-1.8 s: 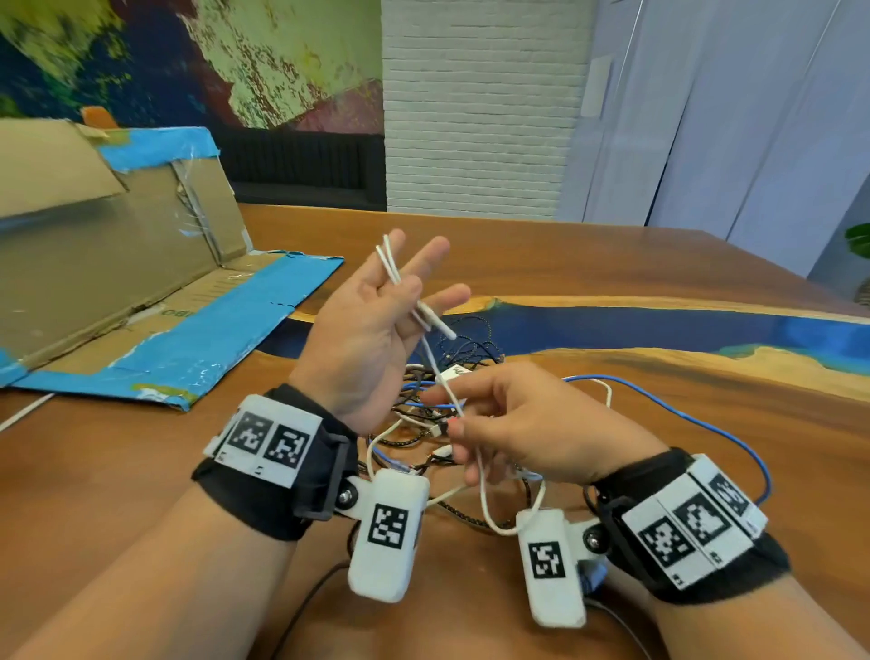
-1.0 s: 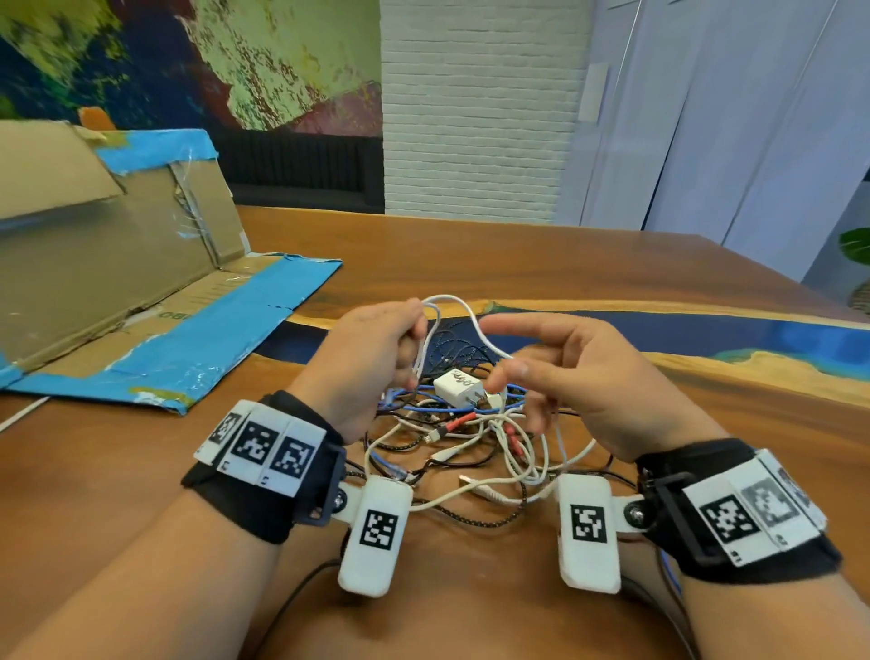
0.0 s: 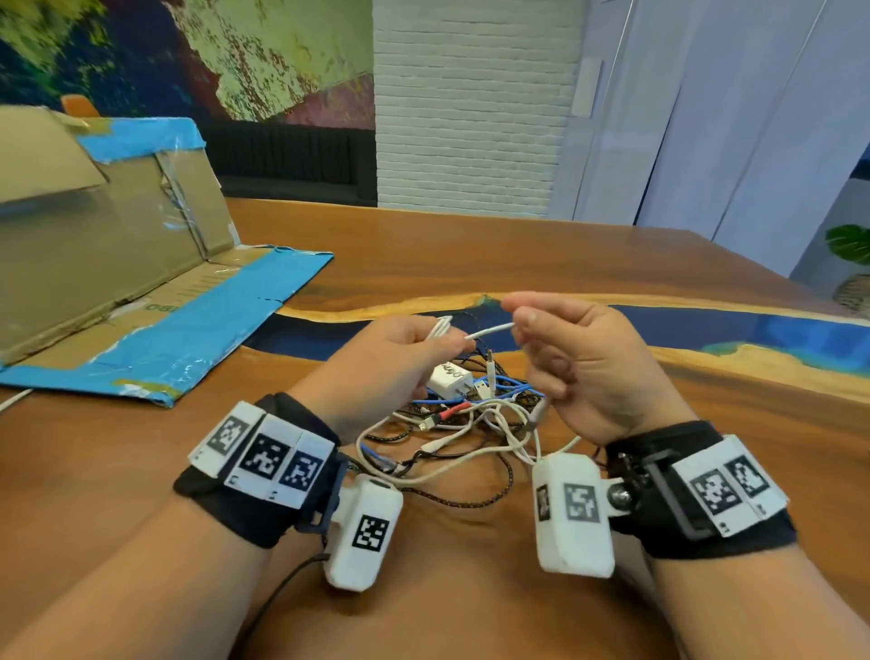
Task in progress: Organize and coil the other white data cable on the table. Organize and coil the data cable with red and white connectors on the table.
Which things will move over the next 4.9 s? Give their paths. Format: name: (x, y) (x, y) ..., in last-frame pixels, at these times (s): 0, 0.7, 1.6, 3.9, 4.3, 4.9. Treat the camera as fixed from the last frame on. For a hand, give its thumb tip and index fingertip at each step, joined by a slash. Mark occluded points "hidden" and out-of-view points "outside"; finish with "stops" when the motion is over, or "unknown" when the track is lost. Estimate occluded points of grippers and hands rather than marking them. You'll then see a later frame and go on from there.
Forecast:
white data cable: (462, 333) (466, 338) (459, 329) hidden hidden outside
left hand: (462, 328)/(469, 364) (440, 294)/(443, 349) (435, 291)/(456, 312) unknown
right hand: (521, 323)/(504, 310) (482, 348)/(452, 338) (478, 338)/(486, 337) unknown

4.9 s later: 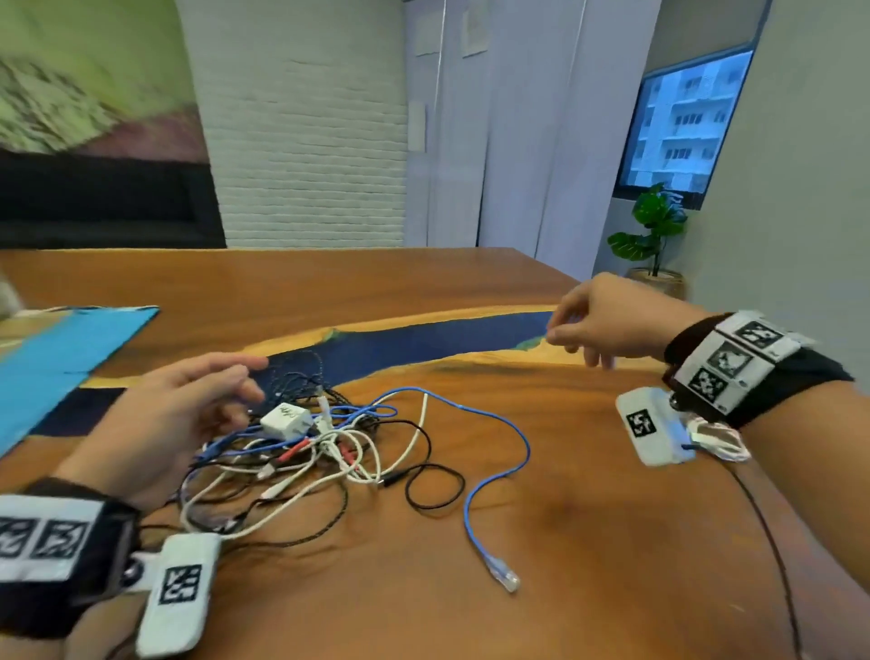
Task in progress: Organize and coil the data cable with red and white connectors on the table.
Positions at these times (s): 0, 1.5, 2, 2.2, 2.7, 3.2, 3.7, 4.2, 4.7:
data cable with red and white connectors: (333, 459) (292, 384) (286, 400) (270, 412) (294, 394) (277, 384) (278, 351) (302, 347) (313, 339)
tangle of black and blue cables: (306, 449) (306, 443) (307, 458) (297, 470) (306, 461) (309, 460) (312, 454) (316, 456) (318, 451)

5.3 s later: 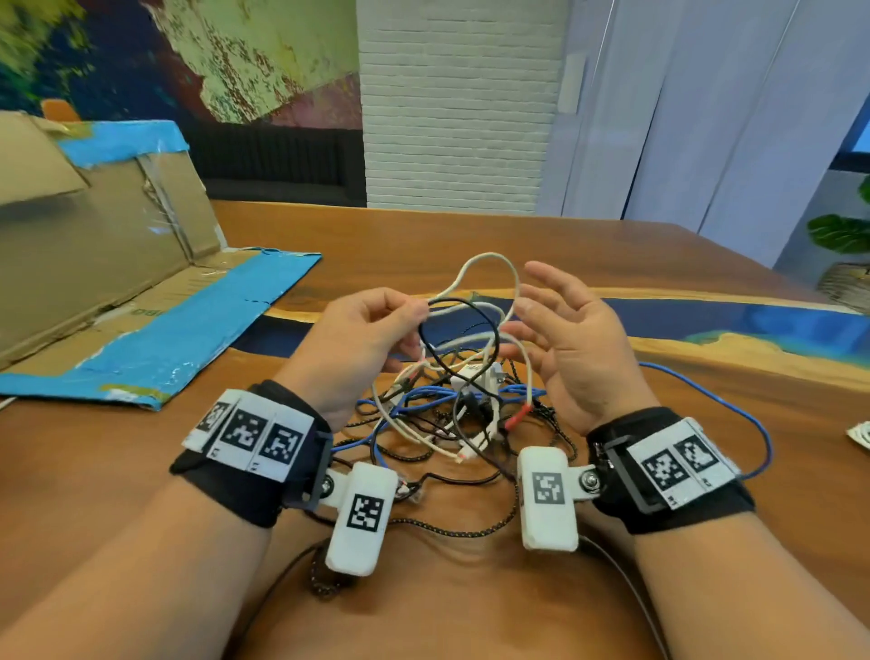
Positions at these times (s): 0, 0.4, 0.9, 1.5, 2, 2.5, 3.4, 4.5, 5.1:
data cable with red and white connectors: (476, 320) (469, 328) (444, 334) (434, 337) (474, 341) (471, 315) (468, 277) (518, 230) (532, 243)
tangle of black and blue cables: (459, 408) (459, 417) (449, 429) (438, 431) (451, 422) (454, 403) (448, 413) (460, 413) (460, 413)
left hand: (419, 303)/(423, 323) (427, 306)/(433, 322) (393, 287)/(430, 284) (389, 282)/(411, 252) (476, 355)/(461, 365) (420, 321)/(419, 290) (390, 287)/(406, 277) (380, 295)/(386, 281) (436, 299)/(436, 280)
right hand: (516, 304)/(522, 272) (498, 317)/(483, 296) (470, 342)/(462, 319) (446, 376)/(439, 383) (511, 297)/(497, 279) (547, 281)/(542, 245) (545, 287)/(539, 256) (639, 136)/(610, 143) (618, 174)/(616, 172)

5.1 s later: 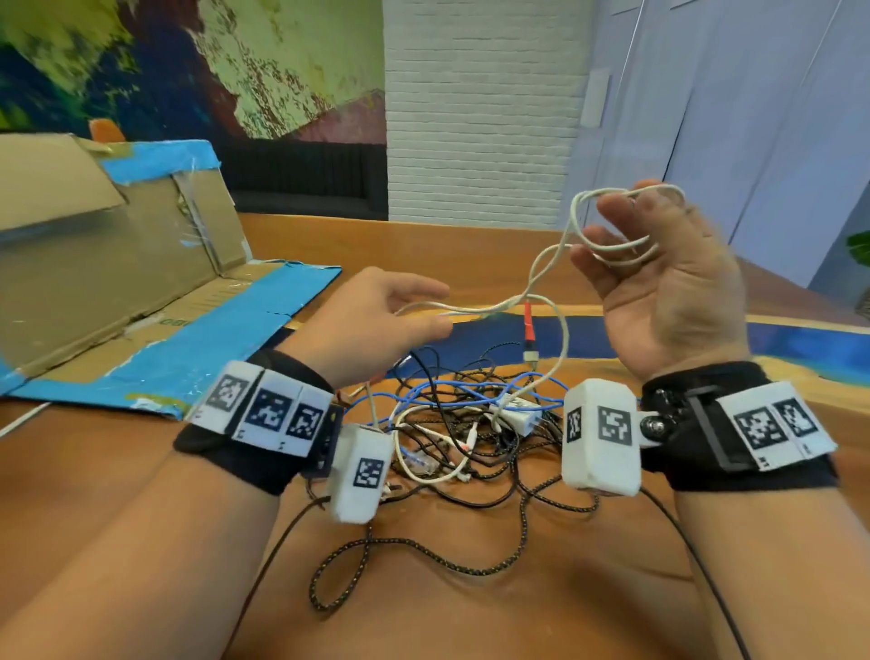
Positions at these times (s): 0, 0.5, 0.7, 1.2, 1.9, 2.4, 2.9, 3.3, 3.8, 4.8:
data cable with red and white connectors: (551, 265) (554, 291) (534, 309) (466, 319) (573, 273) (483, 220) (471, 231) (521, 229) (475, 300) (462, 350)
left hand: (452, 319)/(453, 299) (435, 286)/(462, 304) (424, 298)/(449, 305) (424, 305)/(451, 277) (477, 310)/(492, 337) (404, 235)/(433, 252) (298, 207)/(294, 244) (452, 298)/(416, 301) (443, 321)/(441, 328) (379, 297)/(378, 262)
right hand: (641, 198)/(638, 195) (646, 299)/(657, 236) (616, 290)/(575, 258) (476, 315)/(474, 353) (639, 247)/(626, 264) (507, 309)/(530, 235) (576, 291)/(572, 304) (563, 288)/(545, 255) (522, 332)/(496, 299) (616, 304)/(646, 279)

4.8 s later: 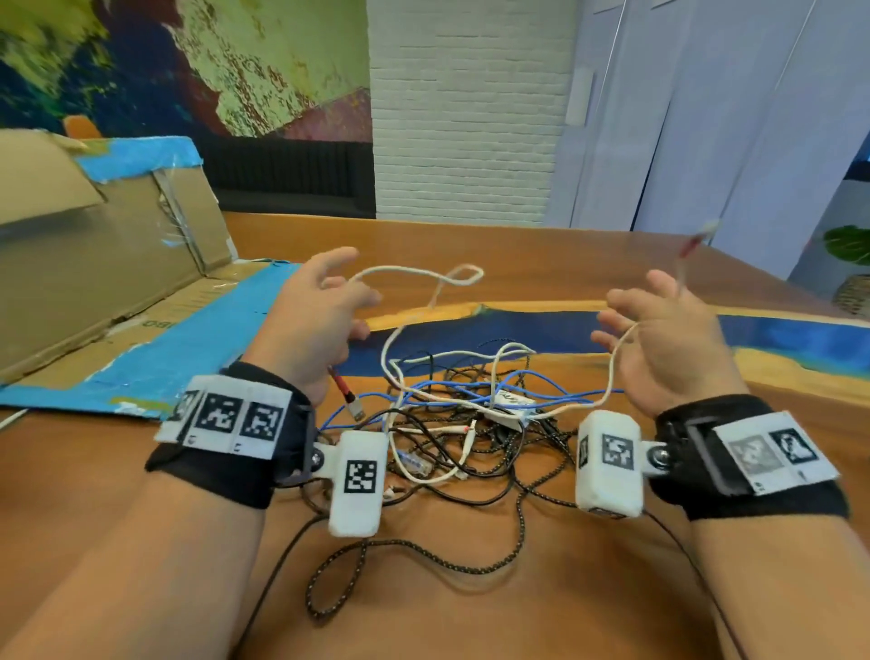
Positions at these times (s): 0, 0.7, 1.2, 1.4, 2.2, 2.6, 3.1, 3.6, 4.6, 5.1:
data cable with red and white connectors: (455, 347) (463, 338) (414, 343) (401, 344) (396, 337) (468, 318) (448, 335) (468, 331) (448, 362) (458, 356)
left hand: (370, 294)/(368, 259) (452, 302)/(459, 330) (361, 233)/(398, 203) (406, 267)/(429, 233) (398, 278)/(393, 234) (452, 290)/(508, 311) (449, 321)/(478, 307) (444, 276)/(468, 329) (458, 339)/(475, 373) (463, 328)/(478, 395)
right hand: (607, 299)/(636, 273) (494, 321)/(472, 327) (439, 381)/(409, 377) (439, 362)/(436, 393) (436, 367)/(437, 416) (511, 312)/(488, 311) (490, 321)/(485, 350) (504, 320)/(488, 306) (477, 350)/(470, 347) (488, 333)/(467, 320)

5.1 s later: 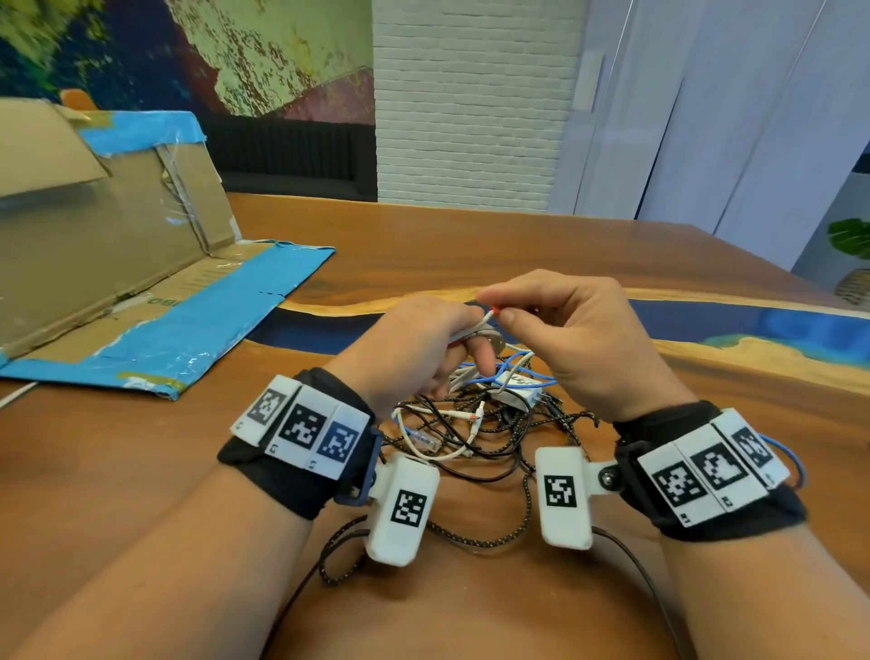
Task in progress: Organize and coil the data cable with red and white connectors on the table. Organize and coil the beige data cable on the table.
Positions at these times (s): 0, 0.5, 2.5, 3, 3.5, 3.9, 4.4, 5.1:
data cable with red and white connectors: (478, 329) (467, 323) hidden hidden hidden outside hidden hidden
beige data cable: (446, 419) (446, 419) (446, 419) (446, 419) (446, 419) (446, 419) (465, 383) (551, 300)
tangle of black and blue cables: (483, 422) (483, 422) (483, 422) (483, 422) (483, 422) (483, 422) (485, 396) (494, 395)
left hand: (477, 306)/(491, 373) (453, 264)/(457, 309) unknown
right hand: (502, 312)/(482, 299) (473, 317)/(468, 289) unknown

